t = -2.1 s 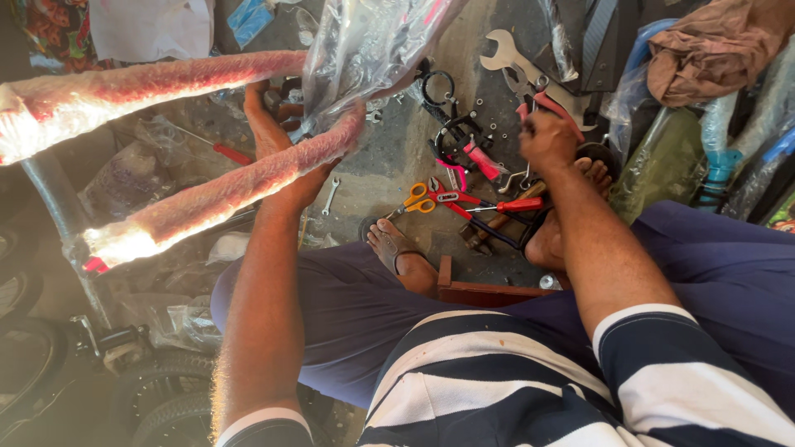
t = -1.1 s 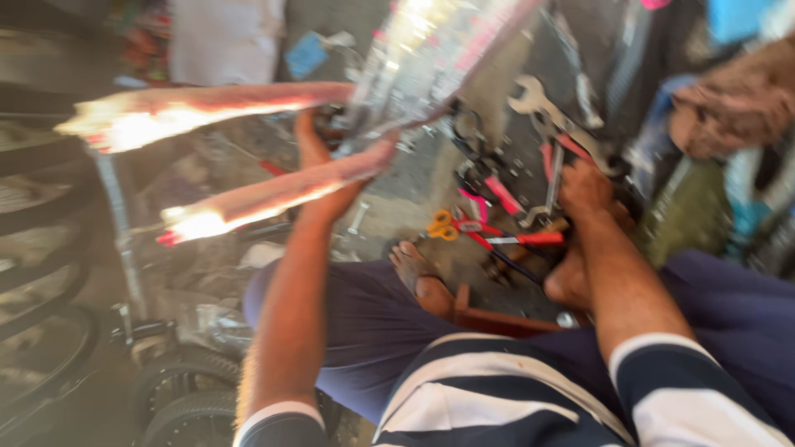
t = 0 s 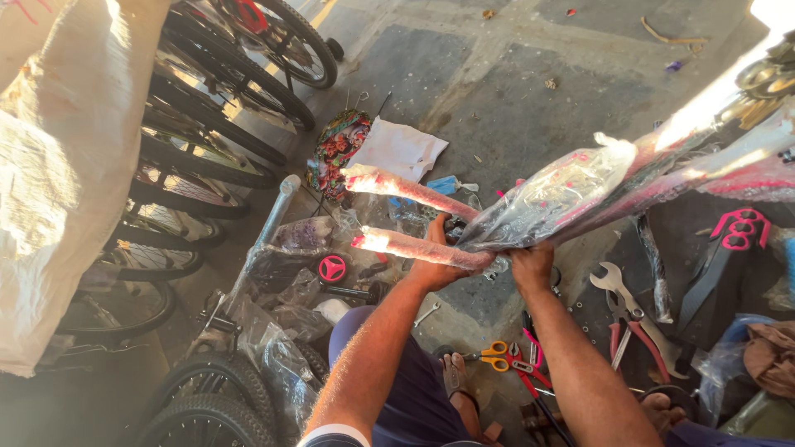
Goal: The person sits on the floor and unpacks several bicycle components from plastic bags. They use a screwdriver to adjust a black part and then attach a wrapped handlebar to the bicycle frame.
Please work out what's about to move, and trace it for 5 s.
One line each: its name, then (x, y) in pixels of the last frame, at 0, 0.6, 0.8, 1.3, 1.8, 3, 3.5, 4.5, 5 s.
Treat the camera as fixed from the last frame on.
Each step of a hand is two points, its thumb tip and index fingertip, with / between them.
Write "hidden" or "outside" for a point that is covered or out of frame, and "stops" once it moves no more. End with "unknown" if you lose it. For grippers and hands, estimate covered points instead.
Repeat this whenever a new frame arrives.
right hand: (509, 239)/(507, 229) (508, 234)/(507, 226) (506, 238)/(507, 229) (504, 241)/(512, 229) (515, 236)/(515, 231) (517, 240)/(515, 237) (501, 247)/(500, 234) (490, 246)/(490, 230) (490, 241)/(495, 229)

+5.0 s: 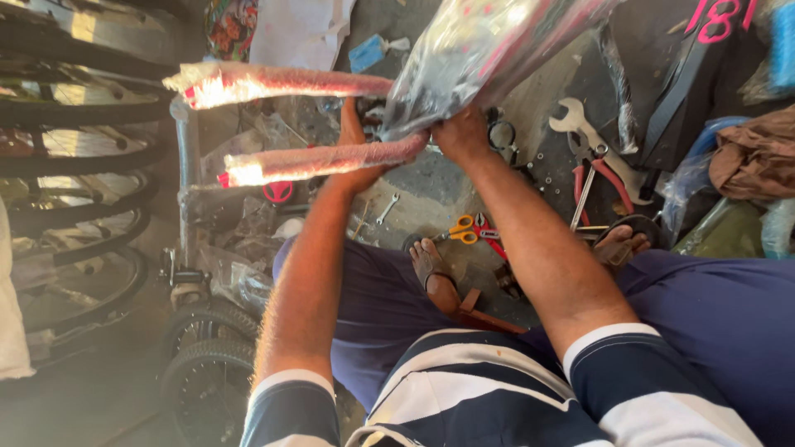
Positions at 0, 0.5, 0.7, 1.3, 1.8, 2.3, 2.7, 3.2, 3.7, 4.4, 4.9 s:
plastic-wrapped pink bicycle frame with fork: (429, 97) (425, 108) (429, 103) (456, 76) (474, 70) (450, 94) (442, 95) (442, 95) (442, 95) (452, 74) (434, 74)
thin bent metal socket wrench: (593, 227) (593, 227) (593, 227) (593, 227) (593, 227) (593, 227) (630, 215) (608, 202) (590, 199) stops
left hand: (413, 153)/(362, 93) (379, 124)/(363, 99) (392, 130)/(384, 101) (390, 124)/(390, 91) (392, 120)/(388, 91) (367, 121)/(358, 92) (318, 181)/(297, 159) (321, 202)/(311, 189) (350, 202)/(334, 181) (427, 149)/(413, 126) (389, 171)/(379, 126)
right hand: (427, 117)/(428, 100) (440, 123)/(437, 106) (438, 127)/(433, 109) (436, 119)/(435, 104) (440, 113)/(445, 94) (588, 220)/(589, 223) (583, 227)/(587, 228) (582, 209)/(584, 208) (583, 201)/(581, 200) (456, 133)/(450, 130) (450, 128)/(444, 131)

